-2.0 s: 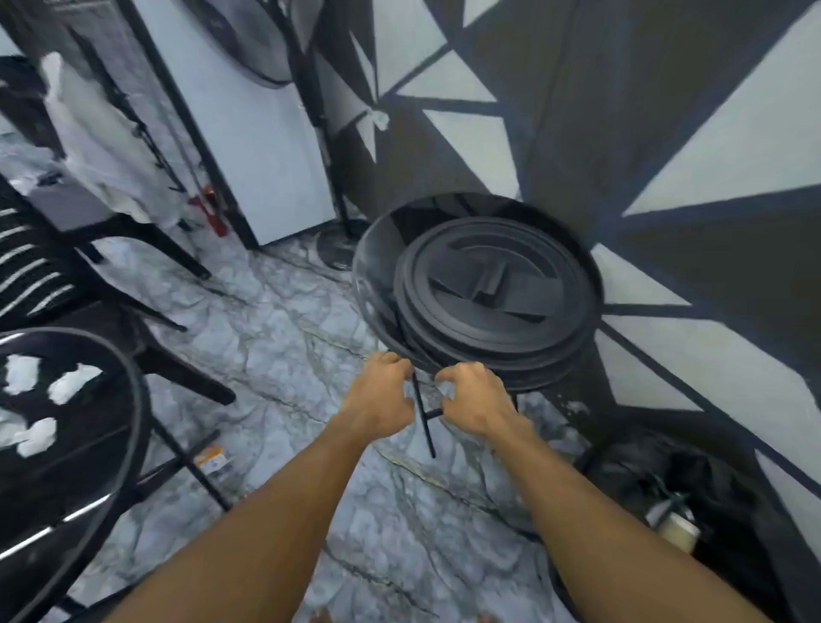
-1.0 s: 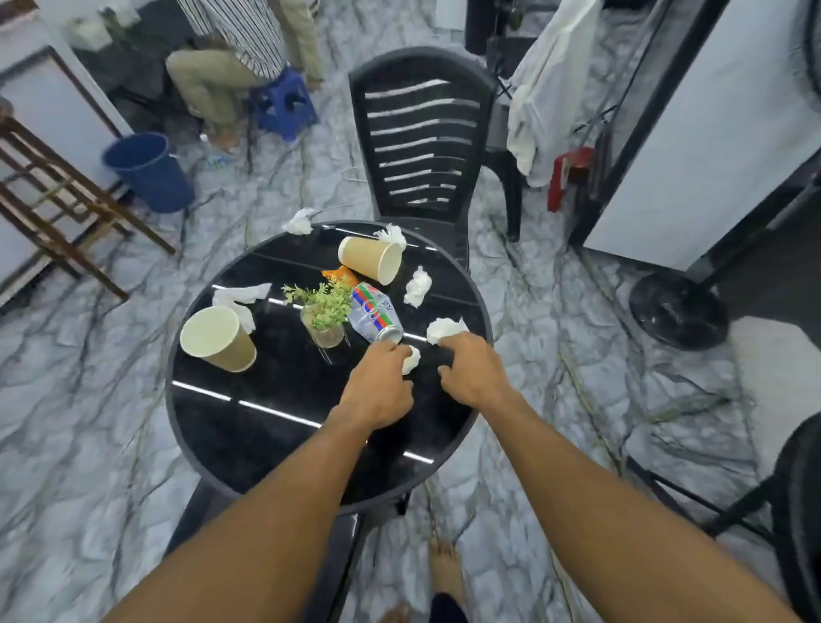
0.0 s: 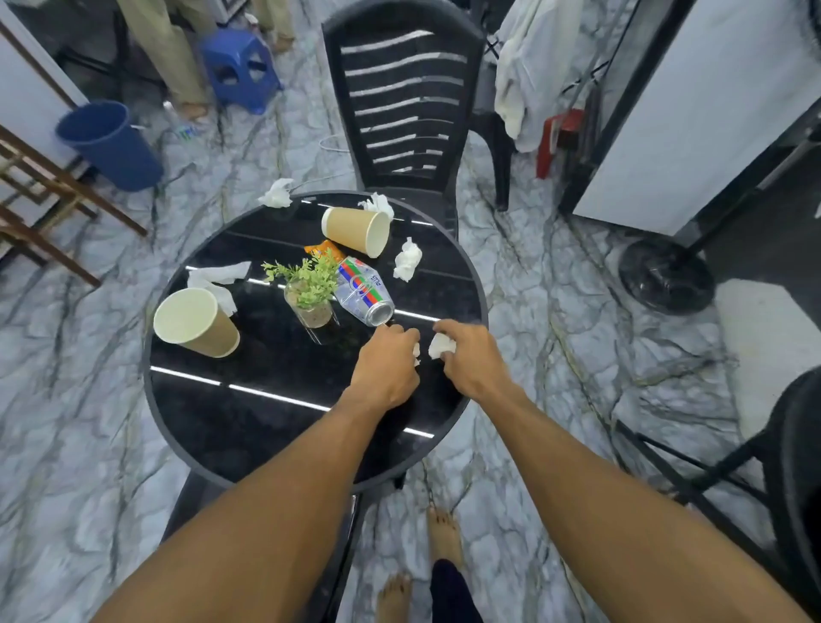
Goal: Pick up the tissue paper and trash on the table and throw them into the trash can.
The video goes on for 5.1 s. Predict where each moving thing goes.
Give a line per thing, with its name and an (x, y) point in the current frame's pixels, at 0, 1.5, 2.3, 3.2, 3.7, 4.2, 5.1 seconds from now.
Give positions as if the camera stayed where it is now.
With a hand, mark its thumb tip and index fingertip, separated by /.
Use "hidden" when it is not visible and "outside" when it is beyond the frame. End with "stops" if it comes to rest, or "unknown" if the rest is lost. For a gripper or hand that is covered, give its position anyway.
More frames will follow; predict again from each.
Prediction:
small crumpled white tissue: (416, 352) outside hidden hidden hidden hidden hidden
crumpled white tissue: (441, 346) outside hidden hidden hidden hidden hidden
brown paper cup: (196, 324) (196, 324) (196, 324) (196, 324) (196, 324) (202, 301) (403, 375)
crushed silver drink can with colored stripes: (363, 292) (363, 292) (363, 292) (363, 292) (363, 292) (362, 288) (467, 352)
left hand: (408, 358)/(414, 339) outside outside (490, 449)/(488, 438) (272, 358)/(267, 333) (230, 317)/(172, 278) (422, 409)/(401, 339)
right hand: (450, 353)/(436, 329) outside outside (535, 470)/(529, 452) (351, 342)/(362, 321) (337, 324)/(346, 279) (466, 413)/(468, 405)

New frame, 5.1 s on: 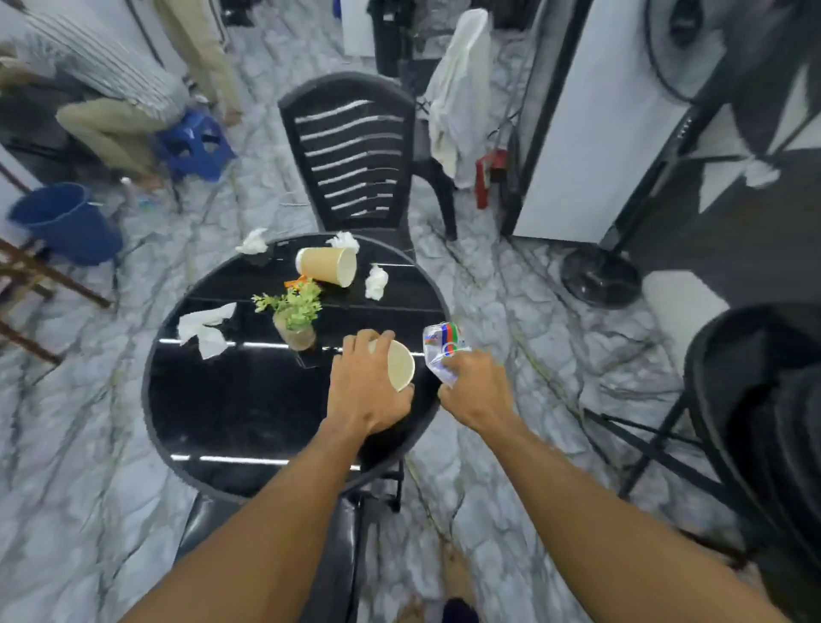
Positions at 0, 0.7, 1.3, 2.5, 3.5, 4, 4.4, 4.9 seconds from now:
brown paper cup: (395, 365) outside outside hidden hidden hidden hidden hidden
crushed silver drink can with colored stripes: (445, 351) outside outside hidden hidden hidden hidden hidden
brown paper cup: (326, 266) (326, 266) (326, 266) (326, 266) (347, 260) (358, 284) (394, 274) (567, 367)
crumpled white tissue: (376, 283) (376, 283) (376, 283) (376, 283) (379, 289) (386, 294) (423, 281) (596, 380)
left hand: (415, 388)/(390, 336) outside outside (620, 437)/(617, 405) (356, 269)/(349, 231) (354, 287)/(352, 256) (390, 285)/(386, 252) (556, 390)/(564, 346)
right hand: (451, 390)/(452, 384) outside outside (657, 452)/(651, 431) (381, 284)/(380, 264) (398, 285)/(388, 281) (431, 277)/(423, 272) (614, 390)/(606, 382)

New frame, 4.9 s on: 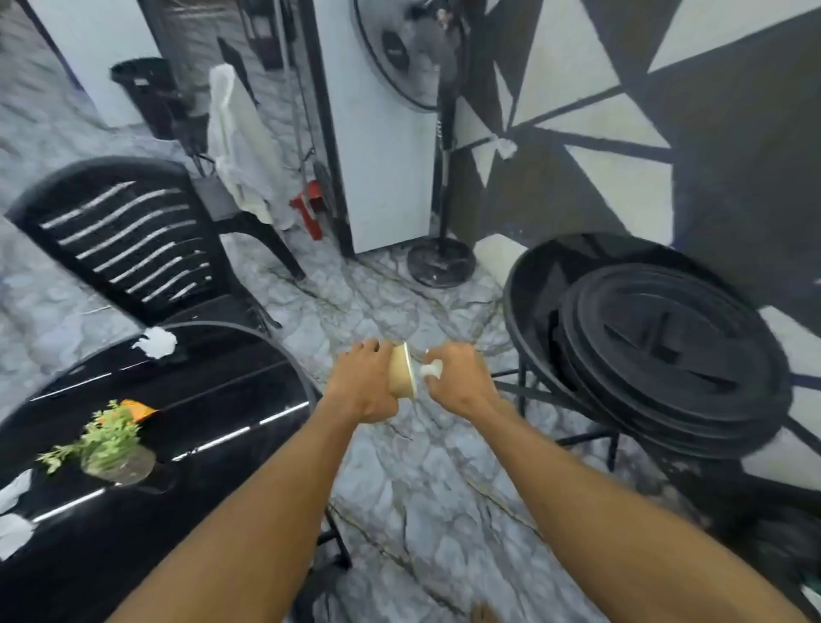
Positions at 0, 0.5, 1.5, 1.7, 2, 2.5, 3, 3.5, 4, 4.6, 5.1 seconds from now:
brown paper cup: (402, 371) (690, 463) outside outside hidden hidden hidden hidden hidden hidden hidden
crumpled white tissue: (431, 369) (747, 487) outside hidden hidden hidden hidden hidden hidden hidden hidden
flat folded white tissue: (12, 516) (12, 516) (12, 516) (12, 516) (12, 516) (12, 516) (12, 516) (12, 516) (14, 494) (58, 453) (135, 347)
orange snack wrapper: (133, 411) (133, 411) (133, 411) (133, 411) (133, 411) (133, 411) (133, 411) (133, 411) (115, 412) (107, 399) (179, 338)
left hand: (394, 398)/(388, 356) (670, 488)/(674, 427) outside outside outside (481, 445)/(469, 417) (141, 511)/(135, 486) (3, 485)/outside (30, 518)/(3, 494) (26, 466)/(34, 460) (104, 357)/(111, 350)
right hand: (434, 376)/(428, 371) (729, 494)/(712, 472) outside outside outside (502, 436)/(492, 413) (157, 488)/(139, 478) (90, 388)/(82, 386) (124, 423)/(106, 416) (110, 381)/(103, 396) (194, 325)/(179, 337)

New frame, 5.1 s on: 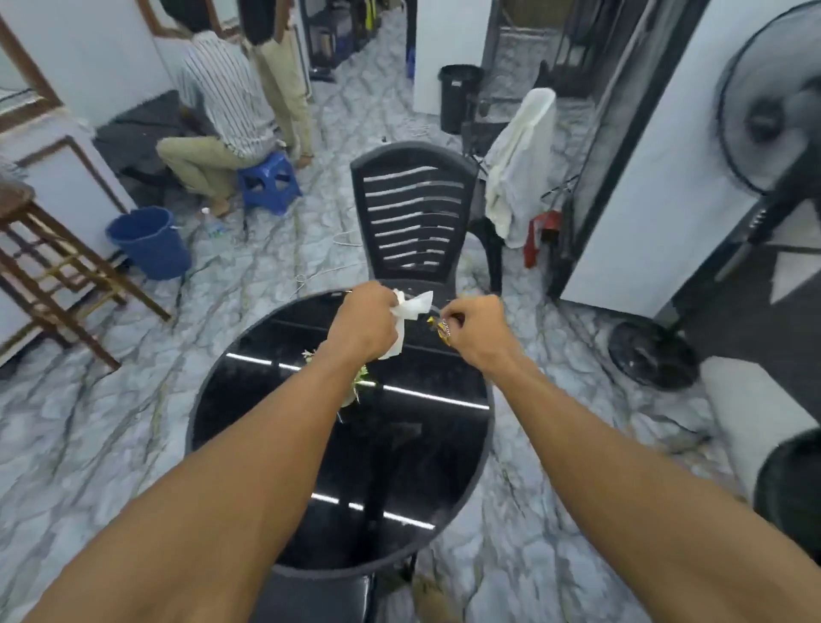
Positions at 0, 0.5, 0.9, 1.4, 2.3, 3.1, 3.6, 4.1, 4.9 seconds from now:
flat folded white tissue: (405, 315) (800, 607) outside hidden hidden hidden hidden hidden hidden
orange snack wrapper: (441, 328) outside outside hidden hidden hidden hidden hidden hidden
ruffled white tissue ball: (402, 304) (402, 304) (402, 304) (402, 304) (402, 304) (402, 304) (402, 304) (404, 308) (604, 383)
left hand: (389, 314)/(393, 309) (792, 597)/(791, 586) outside unknown
right hand: (459, 324)/(443, 327) outside outside unknown

